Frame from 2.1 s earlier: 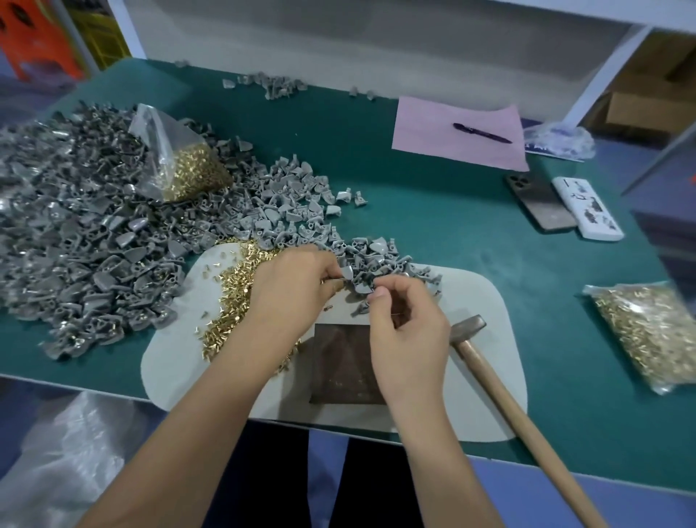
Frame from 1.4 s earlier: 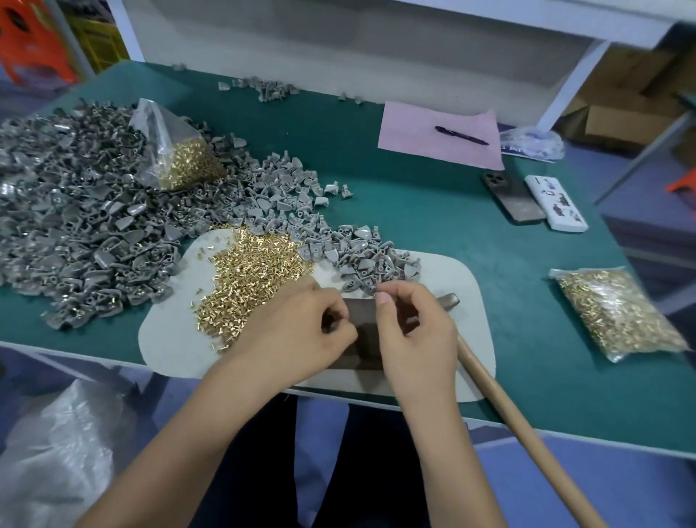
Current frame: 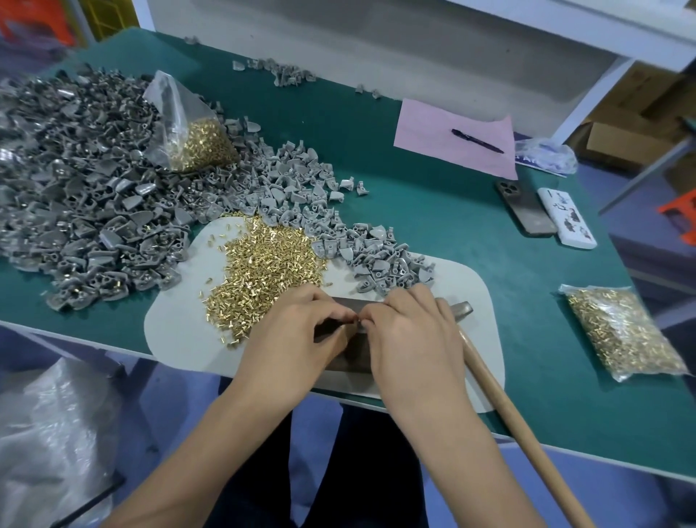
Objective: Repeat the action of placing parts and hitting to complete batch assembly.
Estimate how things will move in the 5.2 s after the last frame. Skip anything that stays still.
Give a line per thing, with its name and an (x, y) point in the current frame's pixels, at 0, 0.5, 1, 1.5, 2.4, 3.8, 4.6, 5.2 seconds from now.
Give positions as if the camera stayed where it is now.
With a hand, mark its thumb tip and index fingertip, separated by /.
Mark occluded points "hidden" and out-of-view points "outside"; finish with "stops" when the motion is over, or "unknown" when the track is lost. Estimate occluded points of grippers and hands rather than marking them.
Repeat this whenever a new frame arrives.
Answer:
wooden-handled hammer: (509, 414) (509, 414) (509, 414) (492, 376) (455, 381) (491, 394) (506, 436) (506, 436)
small grey plastic part: (359, 323) (361, 323) (360, 324) (371, 323) (371, 323) (371, 309) (218, 317) (170, 294)
left hand: (355, 323)/(360, 314) (354, 325)/(359, 316) (359, 323)/(359, 316) (364, 317)/(363, 313) (367, 317)/(367, 308) (362, 311)/(362, 309) (204, 318)/(208, 314) (155, 299)/(153, 299)
right hand: (371, 331)/(370, 330) (374, 322)/(367, 329) (371, 322)/(360, 320) (472, 327)/(467, 326) (423, 317)/(415, 300) (477, 370)/(465, 329) (241, 304)/(233, 299) (184, 283)/(205, 292)

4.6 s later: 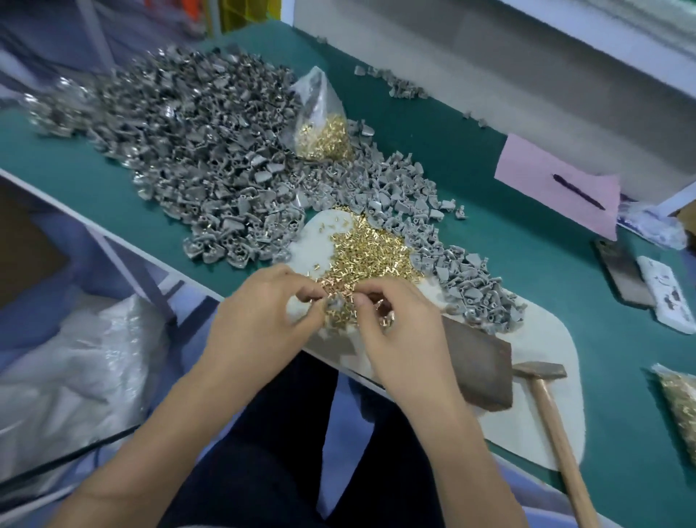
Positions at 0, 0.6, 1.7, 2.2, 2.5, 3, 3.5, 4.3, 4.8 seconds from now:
small grey plastic part: (336, 303) (287, 269) hidden hidden hidden hidden hidden hidden hidden
small grey plastic part: hidden hidden hidden hidden (499, 332) (507, 323) (477, 344) (466, 351) (467, 350)
left hand: (324, 300)/(326, 297) (278, 270)/(274, 269) (435, 296)/(434, 315) (497, 318)/(496, 313) (500, 329)/(503, 315) (500, 322)/(507, 313) (475, 347)/(485, 335) (461, 351)/(465, 348) (457, 349)/(467, 348)
right hand: (360, 297)/(353, 291) (302, 262)/(313, 275) (545, 357)/(547, 349) (538, 374)/(539, 369) (533, 374)/(539, 368) (532, 372)/(533, 364) (522, 370)/(524, 364) (472, 351)/(469, 347) (476, 345)/(467, 346)

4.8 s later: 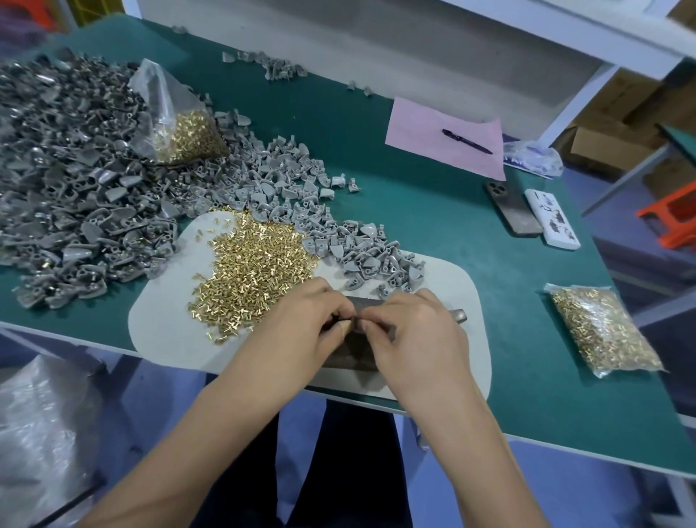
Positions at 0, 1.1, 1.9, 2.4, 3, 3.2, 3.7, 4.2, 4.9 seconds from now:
wooden-handled hammer: (460, 317) (460, 317) (460, 317) (487, 366) (458, 370) (445, 380) (462, 365) (479, 386) (452, 355)
small grey plastic part: (357, 322) (356, 317) (363, 324) (362, 324) (363, 324) (360, 326) (363, 325) (364, 321) (208, 313)
left hand: (346, 324)/(356, 320) (346, 326)/(358, 319) (353, 322)/(356, 321) (355, 321)/(356, 327) (352, 321)/(359, 320) (356, 320)/(359, 318) (355, 320)/(358, 321) (354, 322)/(357, 318) (210, 323)/(206, 318)
right hand: (363, 315)/(357, 318) (366, 320)/(356, 310) (397, 314)/(394, 302) (474, 319)/(459, 338) (440, 327)/(423, 311) (419, 332)/(404, 319) (437, 323)/(423, 297) (464, 355)/(455, 323) (215, 309)/(216, 310)

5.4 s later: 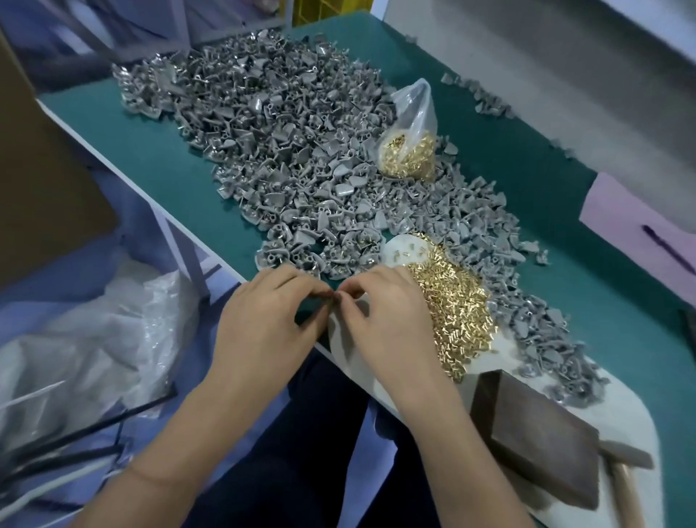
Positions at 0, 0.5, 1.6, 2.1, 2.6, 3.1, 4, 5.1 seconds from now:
small grey plastic part: (334, 296) (329, 271) hidden hidden hidden hidden hidden hidden
left hand: (326, 306)/(326, 295) (313, 277)/(294, 227) (381, 261)/(370, 216) (420, 306)/(411, 274) (449, 390)/(420, 282) (407, 390)/(406, 347) (457, 337)/(465, 337) (543, 389)/(547, 383)
right hand: (337, 290)/(339, 292) (342, 260)/(343, 247) (427, 227)/(432, 208) (481, 323)/(467, 315) (497, 323)/(482, 323) (489, 325)/(474, 320) (560, 366)/(548, 354) (626, 456)/(654, 465)

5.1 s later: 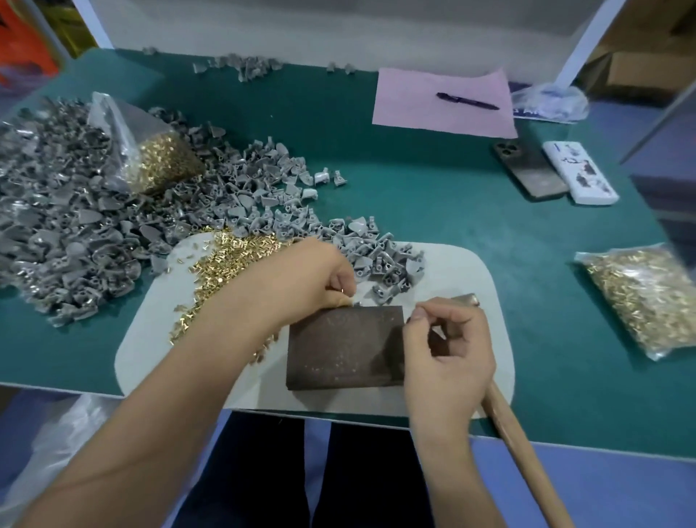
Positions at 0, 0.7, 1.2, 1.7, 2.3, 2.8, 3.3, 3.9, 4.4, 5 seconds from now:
wooden-handled hammer: (509, 425) (509, 425) (509, 425) (509, 425) (509, 425) (509, 425) (509, 425) (509, 425) (483, 390) (430, 430)
small grey plastic part: (355, 304) (360, 314) (336, 332) (336, 337) (329, 338) (333, 339) (328, 339) (327, 340) (340, 339) (342, 337)
left hand: (350, 300)/(355, 291) (370, 307)/(367, 308) (321, 304)/(325, 303) (331, 327)/(351, 321) (323, 349)/(312, 343) (321, 340)/(323, 344) (327, 339)/(329, 340) (324, 336)/(325, 343) (336, 332)/(331, 339) (333, 326)/(337, 326)
right hand: (418, 316)/(425, 311) (415, 315)/(422, 309) (415, 314)/(420, 308) (411, 315)/(416, 308) (374, 323)/(371, 323) (345, 331)/(336, 325) (338, 332)/(325, 334) (340, 332)/(324, 333) (451, 336)/(472, 331) (395, 315)/(386, 309)

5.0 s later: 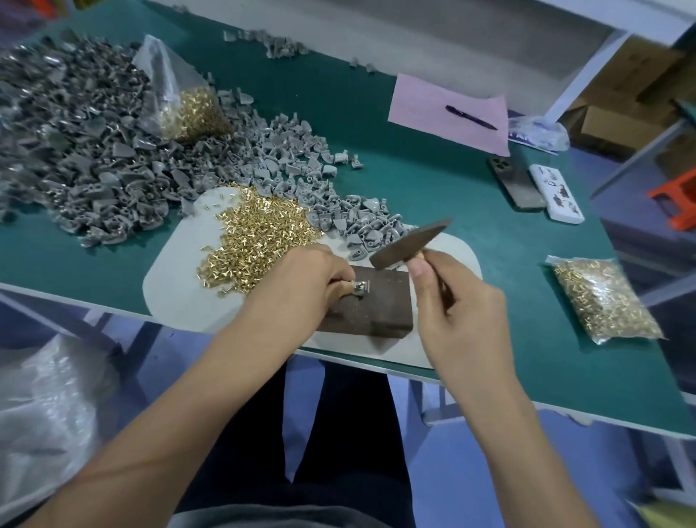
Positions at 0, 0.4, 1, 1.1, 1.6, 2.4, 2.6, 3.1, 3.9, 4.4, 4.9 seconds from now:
wooden-handled hammer: (457, 327) (451, 322) (453, 333) (451, 344) (508, 386) (390, 289) stops
small grey plastic part: (360, 287) (359, 287) (359, 287) (357, 288) (355, 284) (131, 256) (130, 248) hidden hidden hidden hidden
small grey plastic part: hidden hidden hidden hidden hidden hidden hidden hidden (360, 250) (366, 250) (355, 295)
left hand: (354, 277)/(355, 279) (353, 277)/(356, 278) (350, 276)/(352, 275) (352, 279)/(353, 276) (344, 280)/(352, 276) (127, 264)/(128, 264) (104, 265)/(111, 255) (158, 232)/(165, 256) (359, 247)/(351, 240) (359, 249)/(364, 245) (348, 294)/(349, 287)
right hand: (421, 261)/(410, 260) (412, 263)/(402, 262) (408, 271)/(401, 264) (404, 284)/(400, 273) (438, 297)/(437, 276) (130, 243)/(135, 245) (131, 234)/(136, 237) (181, 245)/(154, 235) (408, 239)/(403, 224) (393, 238)/(394, 224) (367, 288)/(363, 283)

